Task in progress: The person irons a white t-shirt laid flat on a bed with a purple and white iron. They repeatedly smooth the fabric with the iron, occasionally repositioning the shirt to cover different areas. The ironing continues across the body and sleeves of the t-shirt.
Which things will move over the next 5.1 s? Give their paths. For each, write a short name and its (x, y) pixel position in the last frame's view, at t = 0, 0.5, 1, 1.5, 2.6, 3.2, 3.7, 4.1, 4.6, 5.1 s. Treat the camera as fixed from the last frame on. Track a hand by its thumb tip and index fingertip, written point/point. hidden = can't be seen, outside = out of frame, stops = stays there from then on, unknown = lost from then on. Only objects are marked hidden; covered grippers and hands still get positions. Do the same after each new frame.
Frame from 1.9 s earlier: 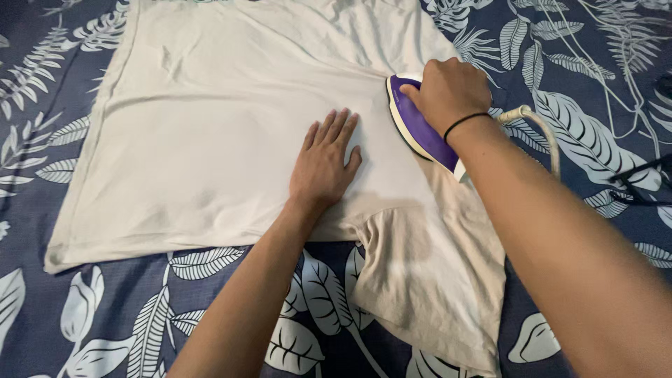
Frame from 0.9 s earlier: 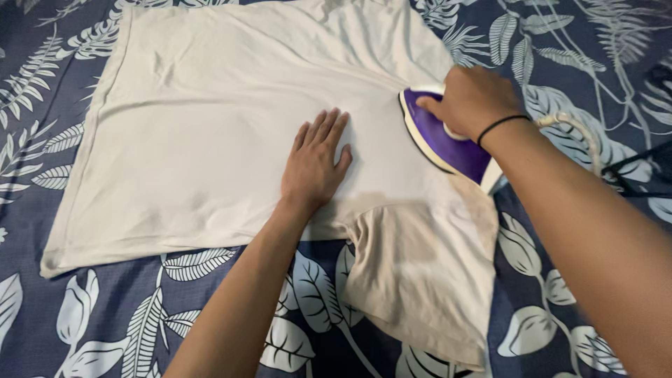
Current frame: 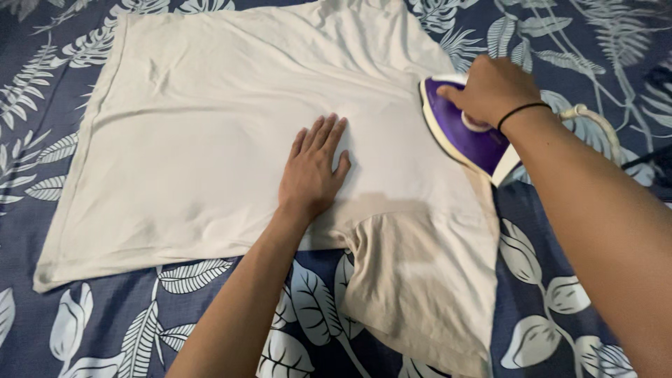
purple and white iron: (469, 126) (467, 138) (470, 136) (458, 136) (421, 124) (399, 149) (403, 157) (382, 144) (383, 153) (355, 137)
left hand: (346, 154)/(340, 118) (345, 154)/(340, 117) (358, 165)/(356, 127) (362, 166)/(362, 128) (358, 167)/(352, 128) (351, 166)/(337, 117) (338, 159)/(328, 113) (336, 162)/(322, 113) (319, 163)/(305, 123) (270, 171)/(259, 132)
right hand: (443, 95)/(479, 98) (440, 107)/(477, 108) (434, 103)/(476, 103) (426, 116)/(458, 100) (388, 101)/(420, 88) (360, 136)/(393, 115) (364, 144)/(394, 138) (346, 133)/(379, 111) (346, 143)/(381, 133) (323, 117)/(359, 104)

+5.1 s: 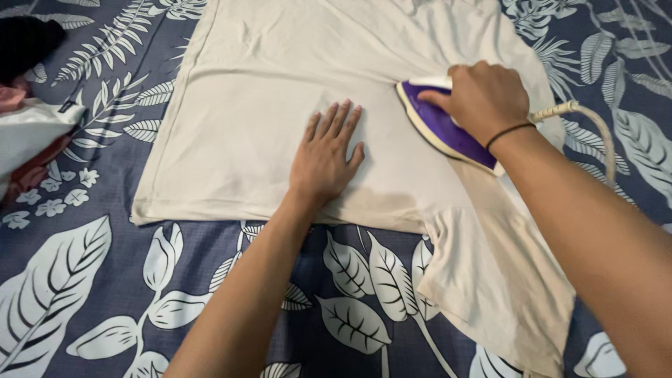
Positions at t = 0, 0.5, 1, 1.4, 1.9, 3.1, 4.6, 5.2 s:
purple and white iron: (449, 123) (446, 164) (411, 119) (423, 144) (356, 150) (270, 113) (322, 119) (265, 141)
left hand: (360, 145)/(355, 105) (356, 143)/(349, 108) (352, 144)/(343, 108) (264, 138)/(252, 102) (170, 149)/(160, 108) (177, 153)/(165, 115) (165, 155)/(156, 116) (171, 150)/(164, 112)
right hand: (421, 99)/(459, 90) (412, 157)/(438, 151) (382, 94)/(423, 85) (383, 129)/(421, 128) (323, 142)/(357, 121) (230, 98)/(269, 83) (284, 113)/(318, 96) (215, 136)/(257, 116)

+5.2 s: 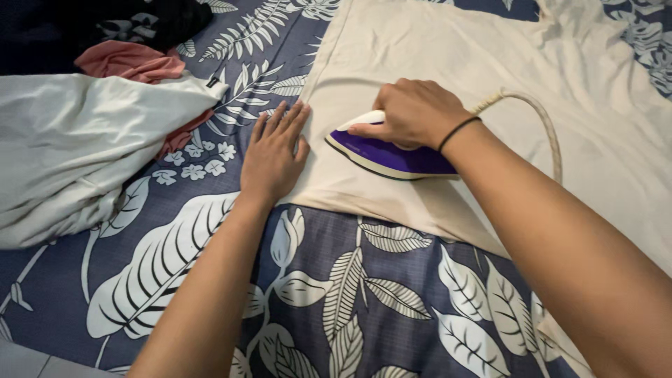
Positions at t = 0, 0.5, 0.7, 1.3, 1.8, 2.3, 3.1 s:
purple and white iron: (393, 148) (536, 193) (542, 246) (547, 170) (623, 218) (647, 184) outside
left hand: (302, 140)/(304, 106) (343, 138)/(344, 106) (414, 160)/(420, 126) (467, 176)/(468, 141) (469, 176)/(469, 143) stops
right hand: (353, 135)/(387, 123) (489, 174)/(530, 180) (498, 230)/(518, 221) (521, 136)/(563, 138) (583, 178)/(622, 182) (624, 142)/outside outside

